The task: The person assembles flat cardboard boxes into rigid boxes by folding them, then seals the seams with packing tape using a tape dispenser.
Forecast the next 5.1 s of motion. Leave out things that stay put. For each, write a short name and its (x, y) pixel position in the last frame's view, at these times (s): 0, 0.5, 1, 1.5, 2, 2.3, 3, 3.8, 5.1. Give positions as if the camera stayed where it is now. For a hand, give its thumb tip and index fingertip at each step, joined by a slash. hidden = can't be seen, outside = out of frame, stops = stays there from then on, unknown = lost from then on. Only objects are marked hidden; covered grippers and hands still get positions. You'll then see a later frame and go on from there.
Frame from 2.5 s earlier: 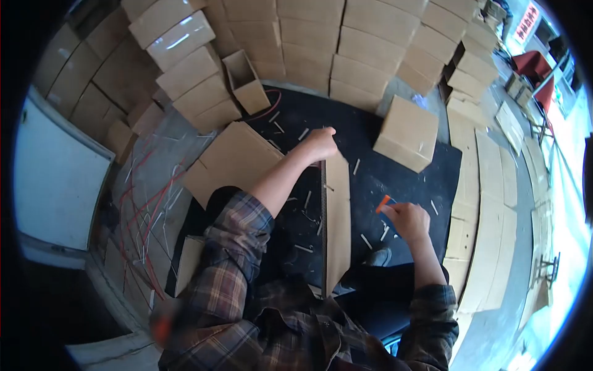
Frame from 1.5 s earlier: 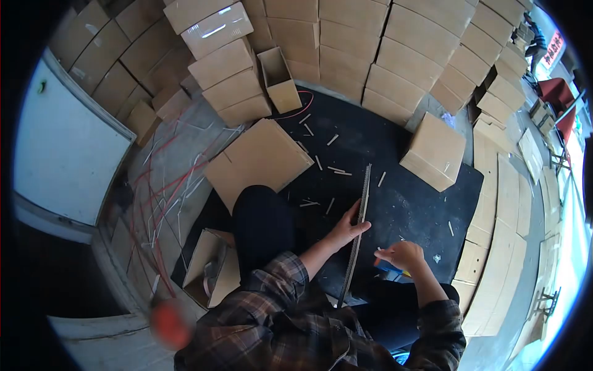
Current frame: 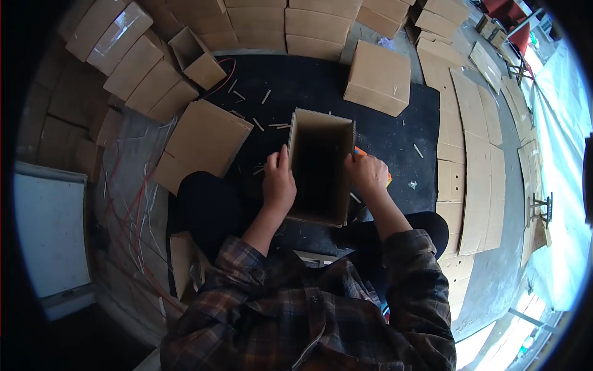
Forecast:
brown cardboard box: (321, 167) (319, 169) (320, 165) (317, 169) (314, 169) (312, 170) (317, 171) (317, 172) (306, 174)
blue and orange tape dispenser: (372, 165) (374, 166) (372, 168) (371, 166) (372, 171) (371, 180) (373, 180) (374, 181) (315, 124)
left hand: (292, 171)/(284, 147) (335, 198)/(318, 201) (335, 168)/(330, 137) (326, 163)/(322, 146) (343, 139)/(340, 150) (328, 143)/(323, 157) (323, 157)/(310, 132) (321, 167)/(314, 150) (320, 207)/(315, 163)
right hand: (348, 155)/(357, 165) (349, 155)/(360, 167) (350, 155)/(355, 165) (348, 154)/(354, 167) (341, 163)/(357, 172) (330, 169)/(347, 176) (328, 168)/(349, 176) (327, 171)/(348, 176) (333, 121)/(323, 112)

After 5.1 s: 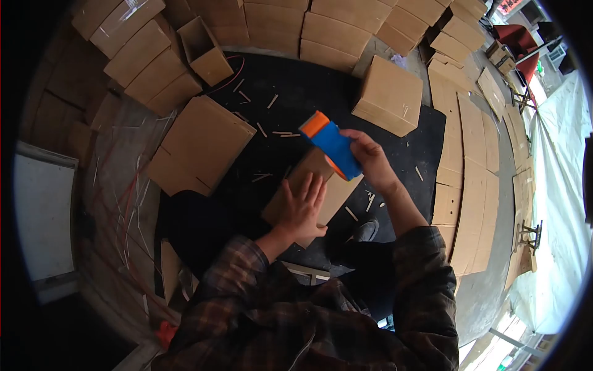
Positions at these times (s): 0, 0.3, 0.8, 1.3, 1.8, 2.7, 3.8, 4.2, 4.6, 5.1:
brown cardboard box: (312, 193) (316, 191) (321, 196) (321, 198) (320, 195) (302, 182) (305, 181) stops
blue and orange tape dispenser: (332, 146) (351, 155) (334, 160) (322, 161) (333, 165) (346, 174) (346, 179) (374, 201) (368, 198) (351, 195)
left hand: (324, 227)/(324, 184) (335, 234)/(337, 196) (342, 232)/(348, 205) (344, 226)/(350, 205) (332, 232)/(338, 195) (316, 215)/(315, 171) (317, 212)/(313, 173) (318, 211)/(314, 174) (319, 211)/(314, 173) (324, 212)/(317, 175)
right hand: (351, 145)/(341, 134) (372, 142)/(361, 136) (318, 156)/(319, 137) (304, 161)/(313, 152) (309, 160)/(323, 151) (347, 195)/(364, 167) (352, 183)/(359, 184) (382, 205)/(390, 204) (372, 201)/(382, 203) (345, 184)/(355, 184)

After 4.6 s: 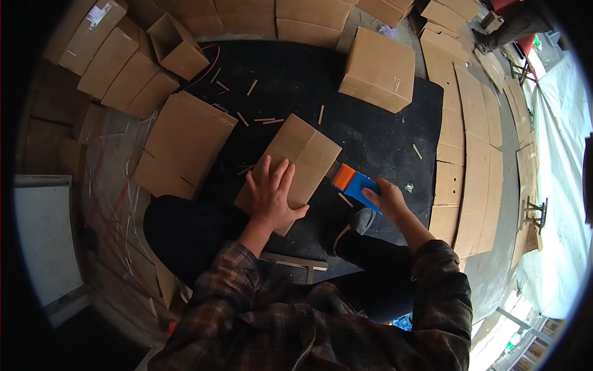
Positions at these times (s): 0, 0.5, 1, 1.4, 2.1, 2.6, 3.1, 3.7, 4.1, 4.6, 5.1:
brown cardboard box: (288, 173) (291, 172) (301, 169) stops
blue and orange tape dispenser: (359, 186) (339, 184) (368, 158) (348, 199) (322, 192) (313, 200) (316, 205) (313, 204) (318, 204) (336, 210) (366, 211)
left hand: (303, 206)/(292, 165) (307, 207)/(295, 167) (306, 179)/(291, 156) (293, 170)/(318, 174) (274, 170)/(298, 173) (239, 165)/(240, 170) (239, 169)/(242, 172) (260, 179)/(257, 178) (275, 186)/(260, 170) (293, 215)/(279, 167) (294, 216)/(281, 167)
right hand: (363, 190)/(374, 190) (332, 173)/(344, 171) (374, 163)/(388, 164) (360, 207)/(372, 198) (333, 195)/(343, 191) (320, 202)/(335, 197) (318, 204)/(340, 205) (315, 204)/(336, 199) (318, 204)/(338, 204) (340, 213)/(355, 209) (369, 211)/(382, 210)

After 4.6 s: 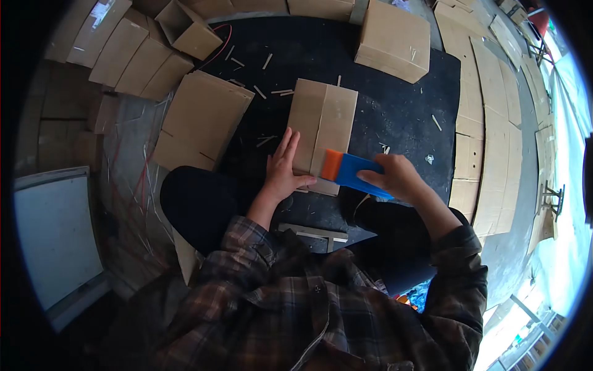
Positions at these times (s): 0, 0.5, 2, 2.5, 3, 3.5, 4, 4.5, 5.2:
brown cardboard box: (320, 136) (319, 137) (320, 145) (334, 144) (338, 148) stops
blue and orange tape dispenser: (356, 173) (386, 177) (356, 79) (408, 157) (439, 139) (427, 97) (424, 93) stops
left hand: (313, 181)/(298, 132) (313, 182)/(299, 132) (286, 176)/(303, 182) (294, 125)/(284, 115) (308, 107)/(297, 86) (406, 46)/(405, 42) (411, 46)/(408, 45) (405, 42)/(401, 30) (401, 67)/(414, 43)
right hand: (360, 176)/(375, 173) (389, 177)/(402, 177) (349, 83)/(352, 83) (393, 158)/(405, 159) (438, 135)/(450, 142) (419, 91)/(428, 66) (419, 86)/(424, 63) stops

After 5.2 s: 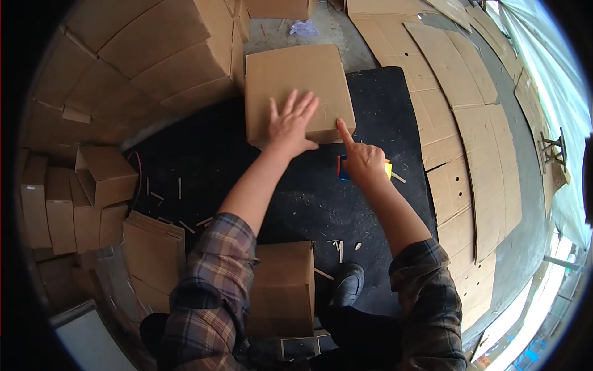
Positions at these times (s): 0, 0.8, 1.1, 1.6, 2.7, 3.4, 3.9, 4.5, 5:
brown cardboard box: (281, 289) (281, 289) (281, 289) (281, 289) (281, 289) (281, 289) (262, 288) (256, 293) (255, 300)
blue and orange tape dispenser: (359, 168) outside outside outside (240, 328) (244, 329) (342, 337) (345, 323) (368, 308)
left hand: (313, 145)/(317, 99) (204, 348)/(241, 322) outside/(245, 370) (216, 342)/(226, 337) (207, 276)/(210, 272) (215, 327)/(177, 305) (247, 331)/(204, 306) (331, 335)/(300, 309) (320, 329)/(300, 309)
right hand: (350, 159)/(344, 119) outside/(346, 365) outside outside/(262, 365) (230, 332)/(257, 322) (231, 331)/(259, 319) (339, 344)/(362, 327) (339, 330)/(360, 311) (367, 313)/(383, 298)

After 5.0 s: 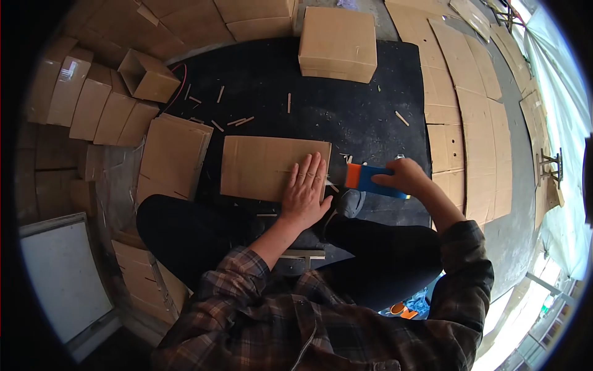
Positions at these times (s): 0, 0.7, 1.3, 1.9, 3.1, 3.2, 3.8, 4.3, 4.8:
brown cardboard box: (275, 170) (273, 168) (272, 170) (317, 72) (343, 22) stops
blue and orange tape dispenser: (375, 181) (341, 187) (343, 208) (389, 145) (384, 83) (387, 98) (354, 144) (323, 167) (310, 173)
left hand: (331, 197)/(322, 159) (336, 203)/(320, 159) (245, 167)/(220, 146) (265, 110)/(244, 84) (313, 55)/(290, 33) (305, 66)/(284, 45) (146, 118)/(142, 103) (165, 210)/(167, 216) (152, 197)/(157, 194)
right hand: (375, 180)/(388, 178) (327, 178)/(333, 177) (312, 190)/(322, 182) (383, 121)/(388, 113) (380, 63)/(383, 63) (384, 80)/(388, 73) (359, 129)/(357, 116) (324, 150)/(327, 140) (309, 157)/(310, 139)

